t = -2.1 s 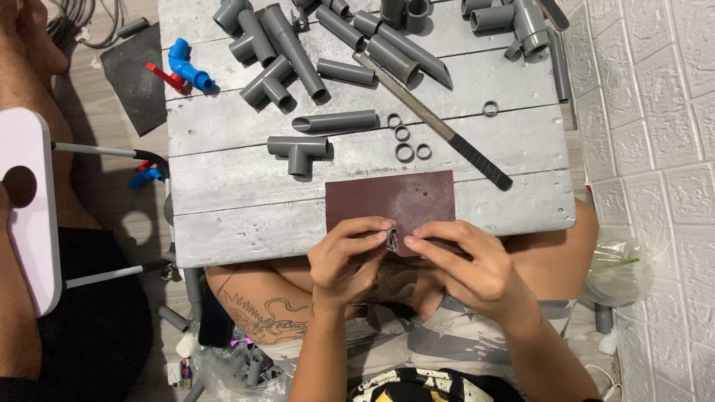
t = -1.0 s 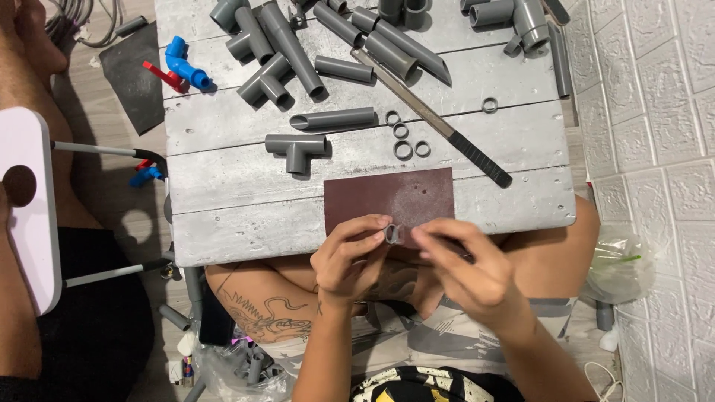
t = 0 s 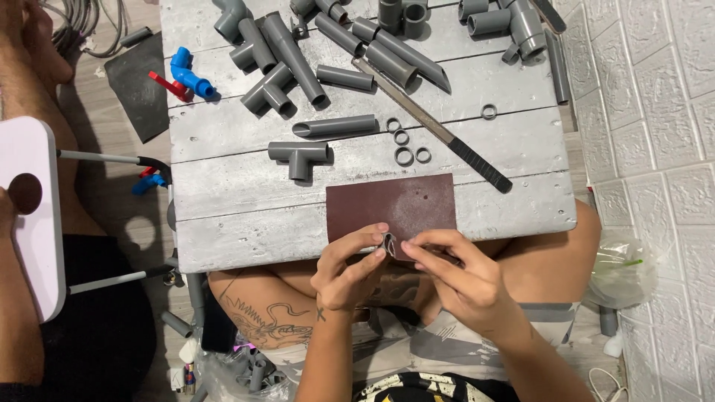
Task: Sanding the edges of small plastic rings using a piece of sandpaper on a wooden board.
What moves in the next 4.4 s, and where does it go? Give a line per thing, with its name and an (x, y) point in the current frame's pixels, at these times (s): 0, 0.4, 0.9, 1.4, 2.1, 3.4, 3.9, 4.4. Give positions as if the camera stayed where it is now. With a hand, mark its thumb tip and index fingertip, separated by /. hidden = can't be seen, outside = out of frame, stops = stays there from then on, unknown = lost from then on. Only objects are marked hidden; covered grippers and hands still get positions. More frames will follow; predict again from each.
small gray plastic ring: (388, 242) (383, 239) (383, 247) (368, 245) (382, 255) (395, 262) (407, 272) (416, 269)
small folded sandpaper piece: (407, 249) (418, 241) (438, 242) (443, 172) (415, 262) (454, 268) (452, 274) (463, 260)
left hand: (390, 250)/(384, 253) (385, 244)/(375, 251) (391, 241)/(378, 247) (382, 247)/(363, 233) (390, 271)/(371, 244) (395, 273)/(390, 275) (399, 269)/(390, 279) (407, 256)/(397, 275)
right hand: (423, 264)/(404, 247) (436, 254)/(418, 239) (429, 245)/(417, 234) (452, 184)/(435, 157) (424, 278)/(417, 262) (451, 279)/(436, 272) (445, 289)/(433, 280) (466, 275)/(440, 263)

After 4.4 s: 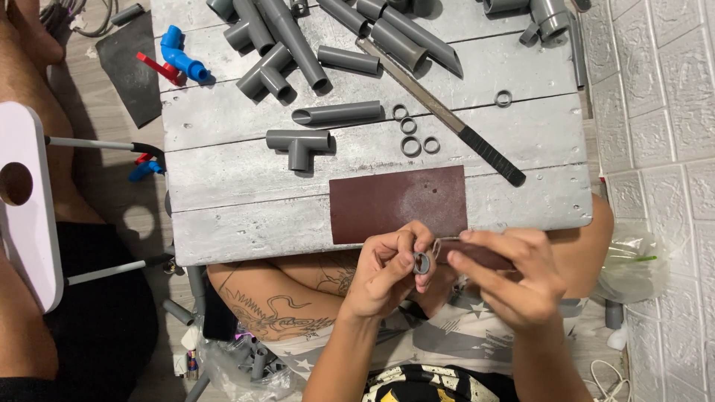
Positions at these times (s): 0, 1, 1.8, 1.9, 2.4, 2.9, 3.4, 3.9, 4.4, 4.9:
small gray plastic ring: (421, 264) (435, 259) (418, 258) (418, 259) (413, 265) (411, 265) (416, 262) (415, 260) (420, 256) (423, 255)
small folded sandpaper piece: (471, 255) (463, 258) (459, 248) (456, 253) (452, 259) (447, 263) (453, 253) (444, 260) (450, 252) (451, 255)
left hand: (412, 250)/(401, 269) (429, 249)/(412, 265) (413, 245)/(398, 264) (412, 246)/(399, 264) (407, 247)/(397, 263) (403, 246)/(395, 264) (408, 250)/(396, 267) (407, 245)/(397, 264) (416, 243)/(401, 263) (420, 245)/(405, 263)
right hand: (474, 270)/(447, 258) (489, 270)/(449, 254) (473, 253)/(449, 242) (471, 261)/(446, 251) (468, 263)/(447, 258) (449, 276)/(425, 265) (463, 269)/(445, 244) (456, 268)/(440, 258) (471, 253)/(447, 246) (465, 259)/(440, 253)

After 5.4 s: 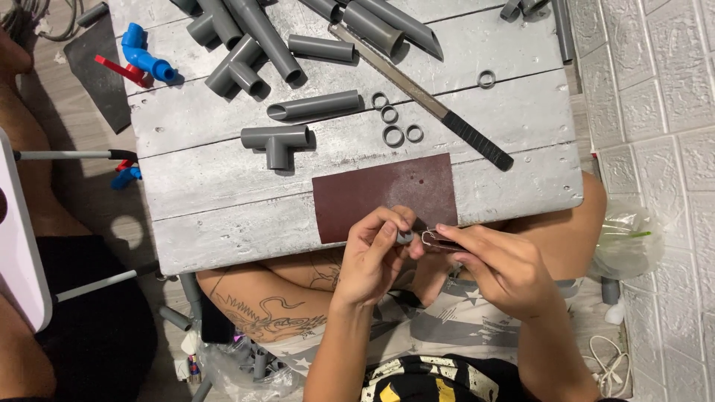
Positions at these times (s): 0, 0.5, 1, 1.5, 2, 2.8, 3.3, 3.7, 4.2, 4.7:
small gray plastic ring: (404, 238) (407, 236) (409, 255) (414, 250) (416, 243) (399, 227) (401, 237) (410, 235) (412, 210) (413, 203)
small folded sandpaper piece: (447, 241) (442, 241) (448, 254) (433, 263) (451, 235) (458, 89) stops
left hand: (393, 221)/(403, 230) (393, 232)/(398, 246) (420, 268)/(410, 243) (413, 268)/(410, 225) (419, 263)/(399, 212) (400, 243)/(386, 212) (412, 247)/(390, 225) (304, 220)/(334, 247) (371, 214)/(371, 186) (378, 217)/(366, 176)
right hand: (456, 253)/(440, 231) (450, 249)/(442, 234) (460, 259)/(447, 243) (446, 279)/(435, 262) (466, 247)/(459, 223) (413, 231)/(399, 213) (399, 238)/(399, 233) (414, 230)/(421, 227) (418, 222)/(410, 217) (413, 216)/(406, 210)

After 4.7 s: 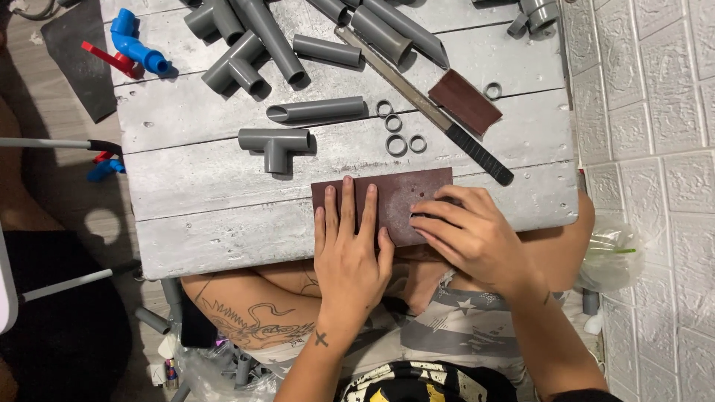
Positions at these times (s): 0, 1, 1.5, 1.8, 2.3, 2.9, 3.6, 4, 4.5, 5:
small gray plastic ring: (418, 216) (396, 217) (405, 218) (410, 221) (405, 234) (407, 208) (436, 152) (430, 144) (424, 146) (424, 147)
small gray plastic ring: (393, 123) (393, 123) (393, 123) (393, 123) (393, 123) (393, 123) (393, 123) (393, 123) (399, 125) (392, 151)
left hand: (382, 228)/(372, 186) (377, 228)/(370, 185) (378, 228)/(370, 186) (378, 229)/(371, 185) (380, 229)/(371, 187) (379, 228)/(371, 186) (414, 160)/(428, 119) (382, 163)/(380, 151) (390, 149)/(397, 115) (383, 159)/(395, 149)
right hand: (418, 229)/(411, 222) (399, 223)/(388, 214) (403, 226)/(401, 217) (422, 233)/(421, 225) (405, 241)/(401, 240) (411, 214)/(407, 213) (436, 164)/(435, 140) (434, 155)/(423, 132) (427, 156)/(421, 134) (424, 156)/(416, 152)

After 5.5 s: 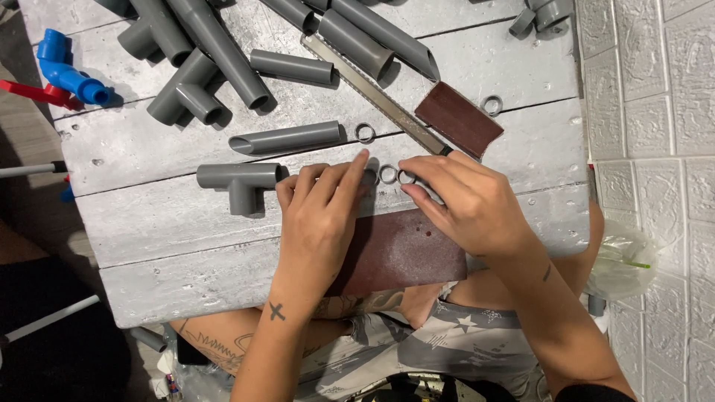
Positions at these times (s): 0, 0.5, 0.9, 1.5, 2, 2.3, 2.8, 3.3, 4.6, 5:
small gray plastic ring: (407, 176) (396, 182) (391, 183) (392, 185) (394, 188) (394, 187) (394, 188) (395, 189) (434, 263) (427, 272)
small gray plastic ring: (389, 174) (378, 182) (376, 183) (374, 185) (375, 188) (376, 187) (378, 189) (378, 188) (395, 194) (395, 194)
small gray plastic ring: (368, 176) (388, 142) stops
left hand: (359, 178)/(368, 149) (369, 184)/(380, 166) (375, 187)/(377, 170) (375, 188)/(376, 173) (378, 194)/(375, 173) (376, 194)/(379, 172) (370, 192)/(386, 183) (365, 191)/(385, 187) (386, 273)/(374, 245) (381, 274)/(376, 243)
right hand: (407, 185)/(398, 168) (398, 188)/(391, 176) (396, 189)/(390, 183) (394, 193)/(387, 186) (395, 194)/(393, 177) (397, 192)/(392, 180) (397, 192)/(392, 181) (397, 192)/(392, 181) (441, 268)/(427, 262) (428, 284)/(416, 271)

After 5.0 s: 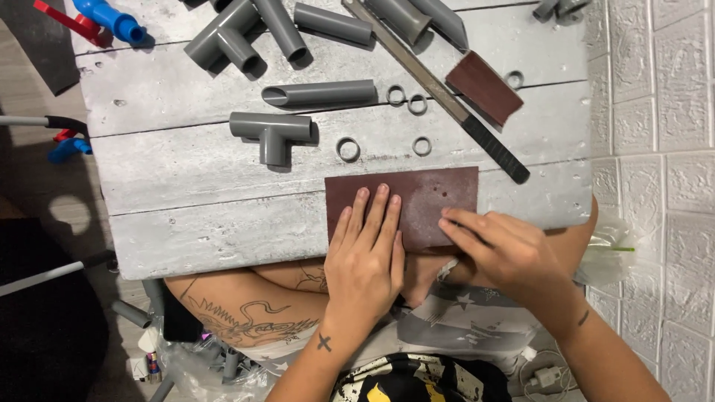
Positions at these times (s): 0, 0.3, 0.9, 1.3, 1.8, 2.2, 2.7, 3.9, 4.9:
small gray plastic ring: (450, 220) (412, 203) (405, 187) (397, 134) (424, 133) (421, 134) (420, 131) (422, 129) (448, 204)
small gray plastic ring: (422, 146) (422, 146) (422, 146) (415, 140) (406, 132) (403, 134) (401, 131) (402, 131) (421, 133)
left hand: (401, 229)/(398, 197) (392, 234)/(399, 195) (392, 234)/(388, 191) (414, 250)/(396, 200) (399, 152)/(397, 109) (399, 145)/(399, 94) (397, 140)/(396, 88) (408, 138)/(397, 115) (426, 223)/(423, 185)
right hand: (450, 232)/(438, 221) (420, 206)/(401, 206) (417, 189)/(402, 177) (402, 140)/(402, 134) (427, 147)/(429, 119) (424, 141)/(419, 127) (421, 138)/(414, 137) (422, 137)/(412, 134) (450, 220)/(447, 207)

